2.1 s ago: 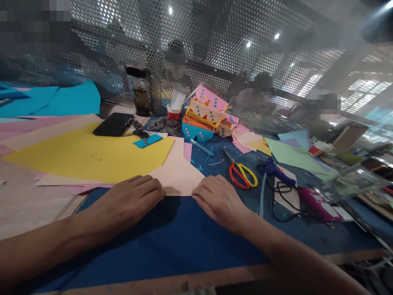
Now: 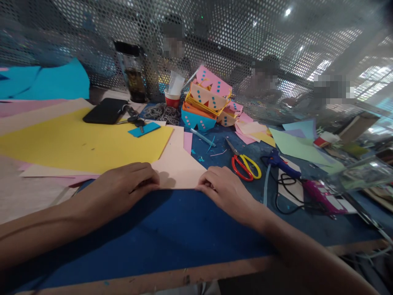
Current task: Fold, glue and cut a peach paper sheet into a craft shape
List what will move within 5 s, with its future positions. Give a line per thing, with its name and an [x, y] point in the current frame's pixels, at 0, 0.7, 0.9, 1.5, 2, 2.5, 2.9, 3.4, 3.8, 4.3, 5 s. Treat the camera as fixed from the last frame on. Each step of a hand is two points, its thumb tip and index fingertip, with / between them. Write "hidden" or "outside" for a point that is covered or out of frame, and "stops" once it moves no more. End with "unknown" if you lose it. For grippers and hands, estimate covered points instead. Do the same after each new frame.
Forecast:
left hand: [156, 184]/[156, 186] [155, 182]/[155, 184] [156, 182]/[155, 185] [157, 185]/[154, 185] [157, 182]/[155, 183] [159, 184]/[155, 182] [158, 185]/[157, 182] [151, 185]/[175, 189] [151, 186]/[176, 190] [156, 191]/[174, 191] [158, 202]/[178, 195]
right hand: [198, 187]/[201, 188] [203, 186]/[206, 188] [202, 187]/[205, 189] [203, 186]/[206, 188] [207, 186]/[210, 188] [212, 185]/[215, 187] [215, 185]/[219, 186] [215, 185]/[222, 185] [216, 186]/[222, 185] [216, 186]/[223, 186] [223, 185]/[226, 186]

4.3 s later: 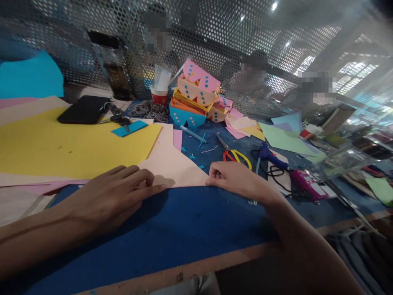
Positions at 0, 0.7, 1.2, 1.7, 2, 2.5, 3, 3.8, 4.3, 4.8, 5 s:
left hand: [144, 192]/[164, 191] [147, 203]/[169, 194] [152, 202]/[173, 188] [157, 203]/[173, 190] [157, 202]/[173, 189] [155, 202]/[171, 189] [154, 201]/[173, 189] [155, 202]/[171, 190] [153, 201]/[166, 191] [151, 213]/[159, 195] [150, 221]/[157, 195]
right hand: [207, 182]/[215, 182] [215, 181]/[217, 181] [221, 181]/[223, 179] [201, 176]/[194, 175] [186, 194]/[177, 189] [196, 194]/[186, 188] [214, 192]/[201, 186] [205, 196]/[191, 190] [182, 196]/[170, 190] stops

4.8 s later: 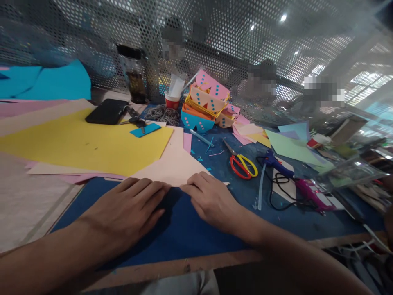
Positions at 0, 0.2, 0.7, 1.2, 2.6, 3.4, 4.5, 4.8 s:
left hand: [163, 208]/[170, 192] [162, 215]/[168, 192] [154, 231]/[164, 197] [151, 229]/[163, 197] [139, 231]/[154, 198] [127, 233]/[144, 199] [137, 217]/[145, 193] [136, 201]/[140, 194]
right hand: [190, 195]/[181, 190] [191, 195]/[181, 190] [191, 195]/[182, 190] [191, 195]/[181, 190] [193, 195]/[181, 190] [193, 195]/[181, 190] [193, 194]/[185, 188] [193, 189]/[194, 187]

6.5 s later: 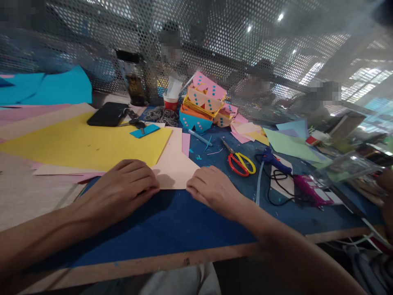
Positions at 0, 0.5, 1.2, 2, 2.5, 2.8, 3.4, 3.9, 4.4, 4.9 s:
left hand: [158, 188]/[158, 189] [158, 185]/[154, 190] [157, 183]/[154, 185] [154, 181]/[153, 183] [156, 182]/[158, 185] [150, 185]/[169, 190] [153, 195]/[168, 194] [149, 196]/[169, 193] [149, 198]/[169, 193] [157, 199]/[177, 191]
right hand: [189, 187]/[192, 188] [189, 189]/[191, 189] [195, 188]/[196, 190] [195, 186]/[204, 186] [195, 186]/[206, 186] [196, 186]/[206, 186] [202, 186]/[211, 187] [207, 185]/[215, 186] [215, 183]/[221, 185] [225, 182]/[226, 182]

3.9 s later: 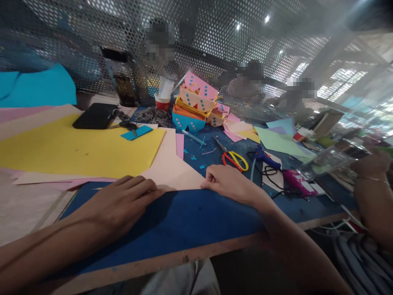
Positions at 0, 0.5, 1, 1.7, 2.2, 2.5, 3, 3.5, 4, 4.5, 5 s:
left hand: [144, 199]/[165, 194] [144, 201]/[164, 195] [153, 201]/[173, 193] [157, 207]/[167, 195] [148, 228]/[159, 199] [139, 231]/[152, 199] [101, 228]/[118, 199] [137, 194]/[146, 195] [145, 192]/[146, 195] [145, 196]/[148, 197] [146, 195]/[148, 198]
right hand: [202, 184]/[210, 185] [210, 182]/[216, 184] [219, 181]/[221, 180] [185, 199]/[175, 193] [186, 200]/[174, 194] [187, 200]/[175, 194] [188, 200]/[175, 194] [179, 194]/[178, 191] [183, 191]/[183, 191] [181, 193]/[182, 192] [182, 195]/[183, 195]

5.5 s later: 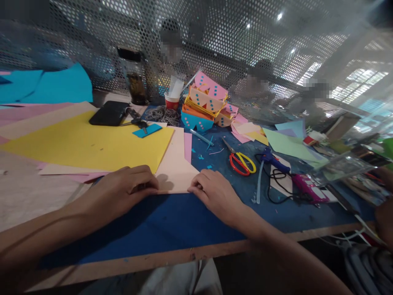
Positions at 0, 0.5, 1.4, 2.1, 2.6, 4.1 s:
left hand: [157, 188]/[157, 190] [156, 187]/[154, 189] [154, 186]/[152, 188] [155, 190]/[160, 192] [147, 196]/[167, 194] [170, 222]/[179, 198]
right hand: [190, 188]/[194, 188] [190, 188]/[199, 188] [195, 188]/[203, 188] [201, 187]/[204, 188] [206, 186]/[206, 188] [200, 201]/[194, 191]

